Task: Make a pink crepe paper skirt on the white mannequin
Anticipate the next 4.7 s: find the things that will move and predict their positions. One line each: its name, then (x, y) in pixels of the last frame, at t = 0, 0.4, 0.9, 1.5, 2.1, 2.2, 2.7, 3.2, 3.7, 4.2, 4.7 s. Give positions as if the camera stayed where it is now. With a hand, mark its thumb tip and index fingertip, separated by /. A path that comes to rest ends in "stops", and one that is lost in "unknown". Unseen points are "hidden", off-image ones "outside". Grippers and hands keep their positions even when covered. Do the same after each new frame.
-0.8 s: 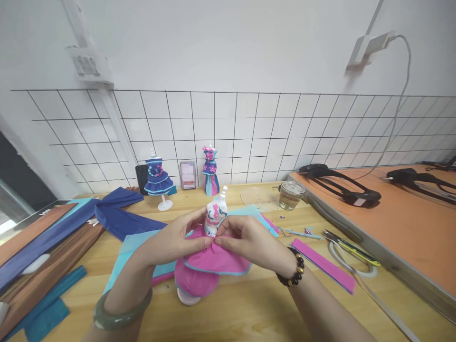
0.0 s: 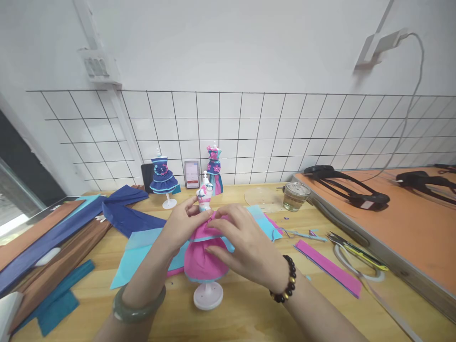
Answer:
white mannequin with pink crepe paper skirt: (206, 242) (206, 245) (205, 240) (217, 242) stops
left hand: (215, 209)/(214, 196) (215, 208)/(212, 200) (215, 212)/(214, 193) (222, 228)/(226, 209) (227, 235)/(231, 205) (227, 233)/(232, 206) (225, 235)/(230, 208) (227, 239)/(232, 208) (229, 234)/(234, 209) (227, 227)/(234, 214) (226, 236)/(232, 211)
right hand: (210, 244)/(208, 230) (210, 244)/(207, 250) (234, 224)/(221, 218) (223, 238)/(233, 241) (224, 231)/(228, 240) (226, 230)/(231, 239) (231, 233)/(225, 240) (227, 233)/(227, 238) stops

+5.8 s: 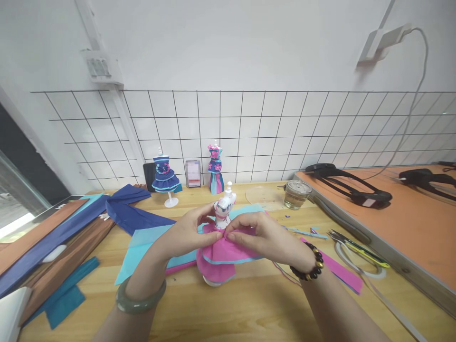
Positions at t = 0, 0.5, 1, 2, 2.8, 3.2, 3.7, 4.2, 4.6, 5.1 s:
white mannequin with pink crepe paper skirt: (219, 242) (219, 242) (219, 242) (210, 231) (217, 234) stops
left hand: (222, 234)/(230, 218) (224, 235)/(233, 214) (228, 233)/(236, 214) (213, 204)/(212, 195) (220, 221)/(224, 205) (221, 221)/(224, 210) (222, 223)/(226, 209) stops
right hand: (231, 236)/(225, 242) (231, 233)/(229, 239) (228, 231)/(230, 236) (217, 232)/(214, 240) (227, 221)/(229, 223) (223, 237)/(236, 244) (225, 224)/(229, 234) (224, 224)/(234, 237) (226, 228)/(231, 240) (226, 226)/(226, 235)

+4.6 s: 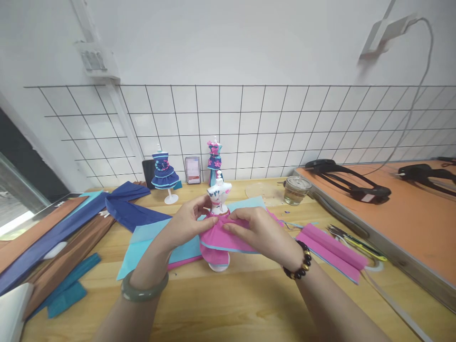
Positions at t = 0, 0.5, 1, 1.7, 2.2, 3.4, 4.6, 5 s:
white mannequin with pink crepe paper skirt: (217, 228) (218, 228) (218, 229) (218, 229) (217, 228) (215, 223) (204, 214) (212, 230)
left hand: (219, 218)/(226, 202) (221, 219)/(227, 204) (221, 219)/(228, 201) (222, 218)/(230, 206) (224, 216)/(227, 206) (220, 212)/(217, 189) (201, 194)/(197, 182) (209, 202)/(197, 186)
right hand: (226, 224)/(232, 235) (226, 222)/(227, 230) (224, 221)/(228, 229) (224, 222)/(229, 227) (224, 222)/(230, 224) unknown

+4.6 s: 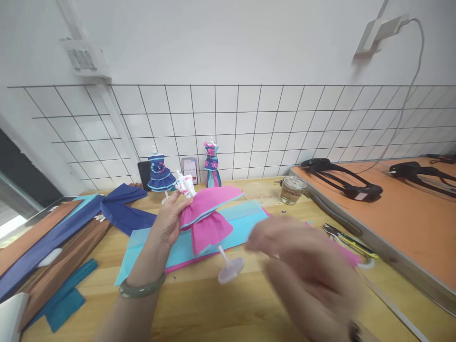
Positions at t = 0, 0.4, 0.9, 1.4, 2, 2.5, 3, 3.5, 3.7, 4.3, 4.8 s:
white mannequin with pink crepe paper skirt: (202, 217) (208, 232) (206, 230) (216, 232) (219, 250) stops
left hand: (198, 199)/(193, 186) (206, 207)/(194, 190) (205, 205)/(195, 190) (216, 214)/(206, 189) (221, 238)/(225, 219) (220, 253)/(223, 222) (211, 256)/(205, 215) (171, 225)/(178, 218) (170, 223)/(173, 217) (173, 230)/(179, 230) (177, 232)/(184, 232)
right hand: (245, 235)/(237, 231) (215, 228)/(206, 226) (212, 232)/(203, 229) (245, 245)/(232, 238) (270, 295)/(261, 291) (266, 299)/(259, 294) (260, 296)/(256, 295) (259, 292)/(256, 291) (259, 289)/(256, 290) (260, 289)/(256, 288) (294, 255)/(293, 243)

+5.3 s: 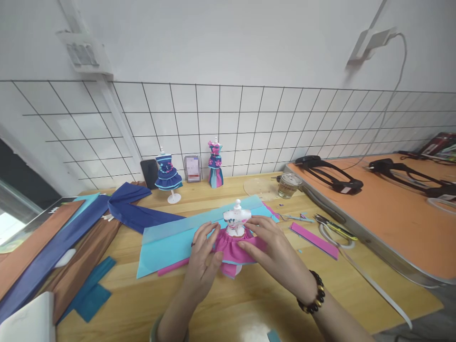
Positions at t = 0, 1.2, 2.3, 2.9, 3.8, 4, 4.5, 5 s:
white mannequin with pink crepe paper skirt: (234, 242) (231, 245) (249, 241) (245, 243) (257, 244) (253, 244) (221, 260) (220, 253)
left hand: (220, 251)/(222, 227) (220, 245)/(223, 233) (231, 257)/(226, 234) (217, 251)/(225, 250) (230, 275)/(227, 244) (206, 262)/(214, 236) (220, 258)/(216, 234) (219, 251)/(214, 229)
right hand: (241, 242)/(239, 229) (236, 243)/(233, 230) (262, 220)/(256, 227) (257, 223)/(252, 231) (269, 223)/(266, 231) (260, 231)/(258, 227) (225, 261)/(222, 245) (229, 255)/(221, 235)

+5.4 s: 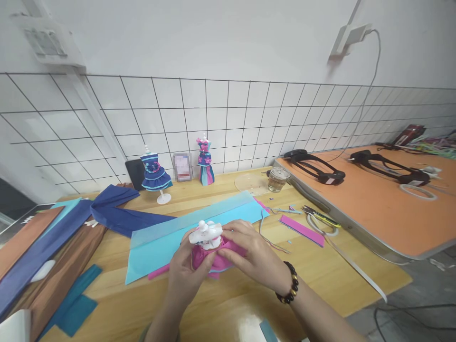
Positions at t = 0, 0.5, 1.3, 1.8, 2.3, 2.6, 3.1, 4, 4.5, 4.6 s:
white mannequin with pink crepe paper skirt: (212, 251) (193, 242) (202, 227) (226, 222) (226, 226) stops
roll of white tape: (322, 224) (322, 224) (322, 224) (322, 224) (322, 224) (331, 234) (344, 254) (303, 268) (293, 249) (290, 243)
yellow and black scissors: (321, 216) (321, 216) (321, 216) (330, 212) (337, 221) (345, 222) (385, 256) (384, 254) (360, 271) (360, 271)
left hand: (212, 252)/(209, 231) (187, 235)/(175, 223) (196, 214)/(187, 203) (228, 218)/(214, 202) (230, 224)/(217, 206) (229, 229)/(213, 208) (316, 288)/(314, 259) (306, 290)/(293, 303) (296, 271)/(293, 277) (293, 266)/(293, 270)
right hand: (221, 253)/(211, 234) (269, 240)/(265, 226) (318, 220)/(318, 214) (327, 220)/(327, 215) (331, 227)/(335, 227) (335, 226)/(339, 232) (350, 248)/(345, 244) (351, 258)/(347, 259) (329, 277)/(321, 284) (325, 278)/(326, 290)

